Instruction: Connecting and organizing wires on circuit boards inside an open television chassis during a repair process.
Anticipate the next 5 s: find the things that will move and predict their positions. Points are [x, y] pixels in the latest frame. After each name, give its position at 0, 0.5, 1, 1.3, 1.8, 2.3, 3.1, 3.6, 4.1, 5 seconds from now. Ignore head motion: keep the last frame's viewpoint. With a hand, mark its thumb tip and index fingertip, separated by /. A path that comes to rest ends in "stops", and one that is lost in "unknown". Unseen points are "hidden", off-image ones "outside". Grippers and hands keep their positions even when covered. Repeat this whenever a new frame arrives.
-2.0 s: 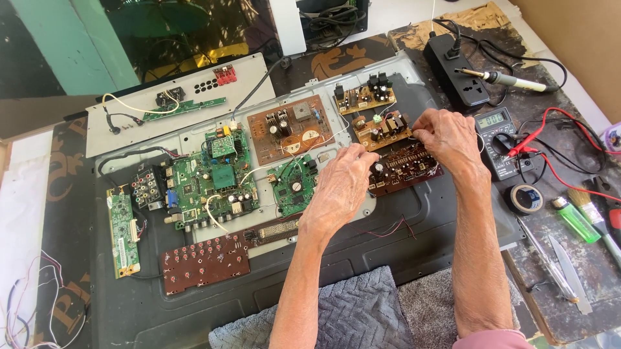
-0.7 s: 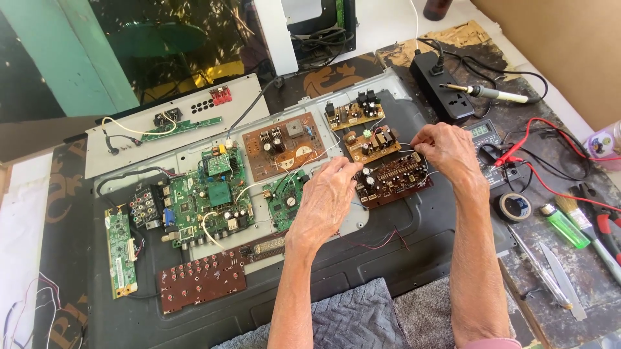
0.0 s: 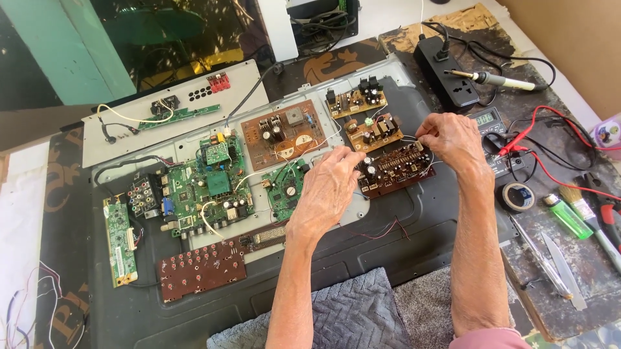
left hand: [355, 173]/[366, 159] [356, 173]/[366, 159] [360, 186]/[370, 175] [357, 176]/[370, 162] [344, 150]/[351, 137] [326, 137]/[332, 133] [325, 135]/[332, 131] [327, 135]/[336, 129] stops
right hand: [421, 142]/[419, 139] [421, 143]/[419, 140] [422, 143]/[419, 141] [423, 141]/[419, 139] [421, 136]/[420, 134] [420, 128]/[417, 128] [416, 125]/[414, 124] [406, 123]/[408, 124] [403, 122]/[403, 122] [395, 132]/[391, 119]

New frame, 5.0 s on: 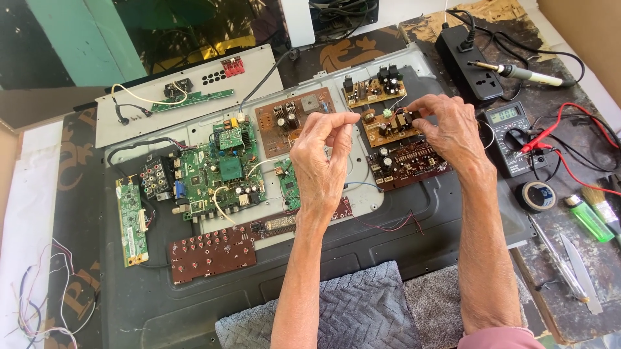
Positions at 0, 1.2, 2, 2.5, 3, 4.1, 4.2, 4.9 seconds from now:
left hand: [348, 124]/[359, 117] [362, 130]/[359, 117] [357, 146]/[363, 125] [365, 139]/[365, 124] [346, 151]/[346, 137] [349, 142]/[353, 138] stops

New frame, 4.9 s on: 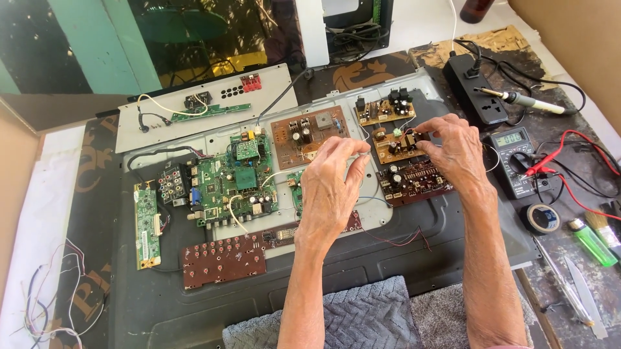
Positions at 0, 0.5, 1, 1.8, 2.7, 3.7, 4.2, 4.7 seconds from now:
right hand: [416, 146]/[418, 132] [415, 147]/[417, 131] [414, 146]/[416, 130] [402, 146]/[406, 137] [403, 147]/[403, 135] stops

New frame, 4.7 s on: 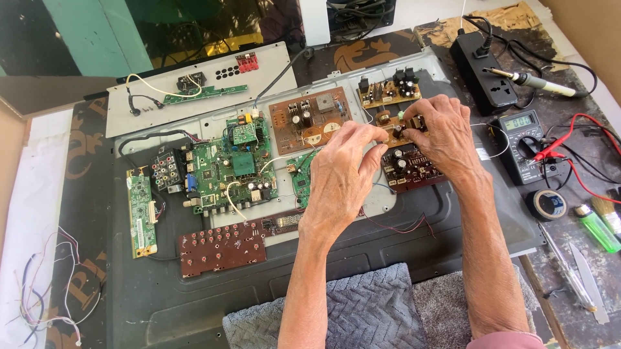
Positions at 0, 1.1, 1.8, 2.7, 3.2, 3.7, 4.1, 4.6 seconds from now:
right hand: [404, 134]/[407, 118] [397, 126]/[401, 125] [431, 111]/[433, 113] [430, 104]/[432, 108] [427, 107]/[429, 109] [426, 120]/[428, 115] [420, 135]/[423, 116] [423, 125]/[425, 118]

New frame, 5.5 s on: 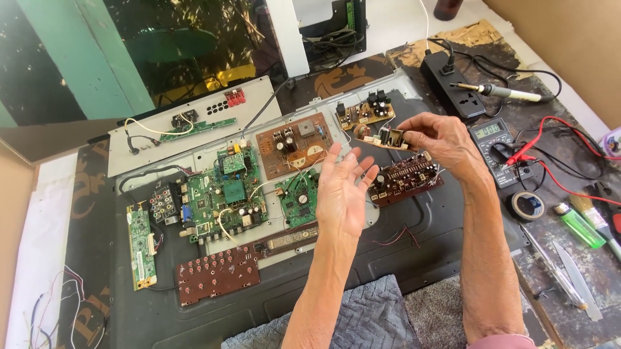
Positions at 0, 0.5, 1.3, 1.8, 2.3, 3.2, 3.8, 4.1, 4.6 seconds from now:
tan power supply circuit board with transformer: [382, 139] [378, 155] [379, 145] [368, 146] [365, 147] [363, 147] [369, 145] [375, 146] [375, 145]
left hand: [353, 157]/[340, 144] [365, 156]/[353, 138] [361, 155]/[354, 138] [365, 155]/[351, 141] [364, 155]/[348, 142] [364, 156]/[347, 144] [360, 157]/[347, 134] [363, 158]/[353, 131] [361, 151]/[351, 129]
right hand: [402, 135]/[401, 129] [396, 150]/[396, 133] [403, 131]/[412, 120] [387, 147]/[392, 143] [390, 138]/[394, 140] [386, 141]/[390, 145] [406, 157]/[412, 168] [397, 133]/[402, 119] [393, 140]/[396, 112]

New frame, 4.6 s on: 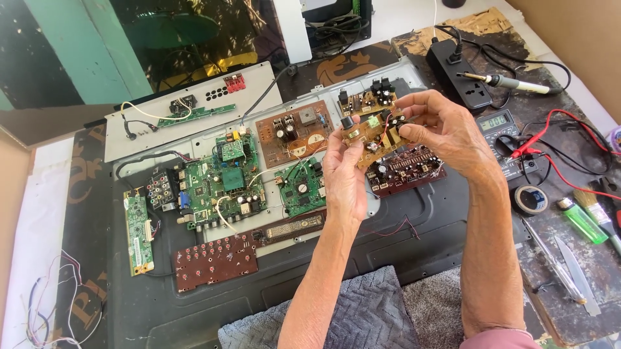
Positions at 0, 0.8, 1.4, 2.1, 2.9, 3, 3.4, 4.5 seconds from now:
tan power supply circuit board with transformer: [378, 134] [380, 136] [383, 147] [387, 143] stops
left hand: [364, 140]/[354, 117] [395, 151]/[366, 120] [400, 157]/[376, 124] [404, 159]/[378, 126] [390, 156]/[367, 121] [387, 156]/[366, 119] [381, 156]/[361, 120] [382, 157]/[364, 117]
right hand: [397, 129]/[401, 100] [391, 122]/[394, 102] [385, 135]/[388, 129] [396, 117]/[401, 120] [418, 115]/[411, 114] [419, 118]/[410, 115] [415, 121]/[407, 117] [412, 112]/[416, 109]

